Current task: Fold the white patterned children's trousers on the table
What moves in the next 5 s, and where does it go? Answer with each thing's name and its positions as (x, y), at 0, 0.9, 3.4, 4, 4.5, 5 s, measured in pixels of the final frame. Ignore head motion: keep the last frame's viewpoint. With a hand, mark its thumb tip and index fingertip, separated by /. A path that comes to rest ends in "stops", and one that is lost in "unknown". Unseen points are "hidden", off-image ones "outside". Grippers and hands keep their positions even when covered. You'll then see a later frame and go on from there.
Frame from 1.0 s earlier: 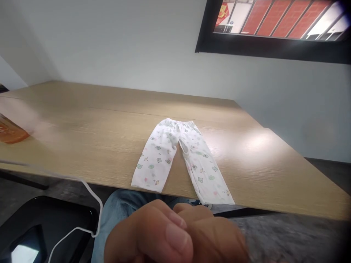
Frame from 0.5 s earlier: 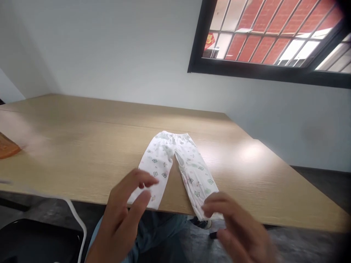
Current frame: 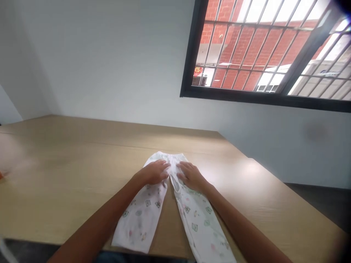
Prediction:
white patterned children's trousers: (172, 175) (171, 182) (174, 203) (174, 204) (176, 183) (176, 183)
left hand: (168, 174)/(170, 166) (166, 176)/(168, 165) (118, 241)/(127, 231) (124, 193)/(127, 189) (144, 164)/(146, 162) (142, 166)/(143, 161)
right hand: (179, 172)/(176, 165) (179, 174)/(178, 162) (230, 240)/(219, 205) (238, 211)/(231, 215) (212, 176)/(218, 182) (209, 173)/(212, 169)

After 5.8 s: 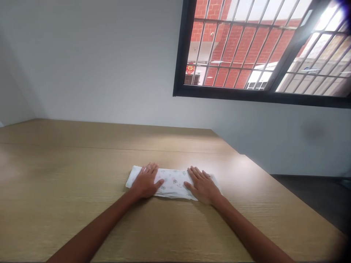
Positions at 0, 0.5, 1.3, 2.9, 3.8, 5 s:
white patterned children's trousers: (173, 183) (175, 183) (179, 182) (174, 226) (171, 195) (168, 179)
left hand: (163, 179)/(158, 165) (152, 178)/(146, 164) (177, 192)/(182, 186) outside (161, 168)/(160, 168) (168, 177)/(167, 167)
right hand: (183, 181)/(186, 169) (200, 179)/(204, 167) (207, 175)/(215, 179) outside (171, 167)/(171, 169) (167, 173)/(169, 163)

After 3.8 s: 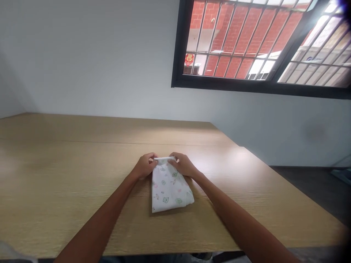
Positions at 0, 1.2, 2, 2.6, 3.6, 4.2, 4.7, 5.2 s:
white patterned children's trousers: (170, 187) (167, 172) (170, 175) (172, 171) (167, 172) (164, 170) (166, 170) (162, 168)
left hand: (159, 161)/(159, 161) (167, 170)/(166, 160) (160, 170)/(163, 162) (165, 194)/(174, 182) (162, 171)/(156, 171) (155, 162)/(154, 161) (159, 162)/(163, 153) (165, 177)/(160, 156)
right hand: (170, 160)/(170, 162) (166, 166)/(168, 156) (180, 162)/(177, 156) (181, 167)/(187, 170) (174, 166)/(177, 169) (171, 160)/(171, 162) (169, 158)/(169, 155) (159, 171)/(163, 155)

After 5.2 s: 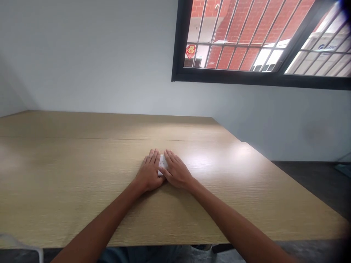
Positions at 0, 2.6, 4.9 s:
white patterned children's trousers: (162, 164) (160, 218) hidden
right hand: (159, 167)/(163, 151) (174, 216)/(169, 210) unknown

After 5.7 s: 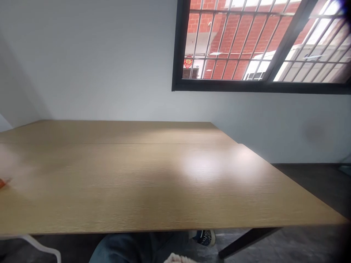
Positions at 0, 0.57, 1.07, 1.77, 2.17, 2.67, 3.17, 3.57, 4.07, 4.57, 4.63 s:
white patterned children's trousers: hidden (172, 180) (171, 175) (174, 166) (175, 164) (173, 161) (179, 177) (172, 195) (170, 184) (174, 170) (174, 171)

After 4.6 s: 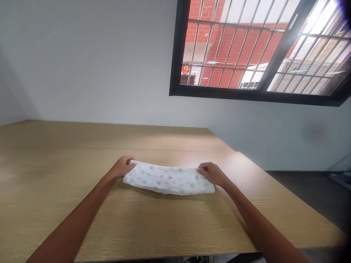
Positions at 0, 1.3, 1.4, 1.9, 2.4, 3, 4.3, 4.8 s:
white patterned children's trousers: (168, 180) (164, 176) (167, 175) (166, 176) (167, 177) (172, 171) (166, 174) (165, 176)
left hand: (137, 164)/(136, 164) (146, 167)/(150, 162) (160, 176)/(162, 166) (155, 178)/(151, 165) (147, 178)/(141, 164) (170, 181)/(170, 166) (156, 185)/(160, 174) (146, 154)/(159, 161)
right hand: (199, 168)/(203, 174) (179, 166)/(178, 160) (169, 174)/(167, 163) (172, 179)/(176, 164) (189, 172)/(194, 161) (158, 174)/(158, 165) (196, 167)/(200, 169) (175, 149)/(183, 143)

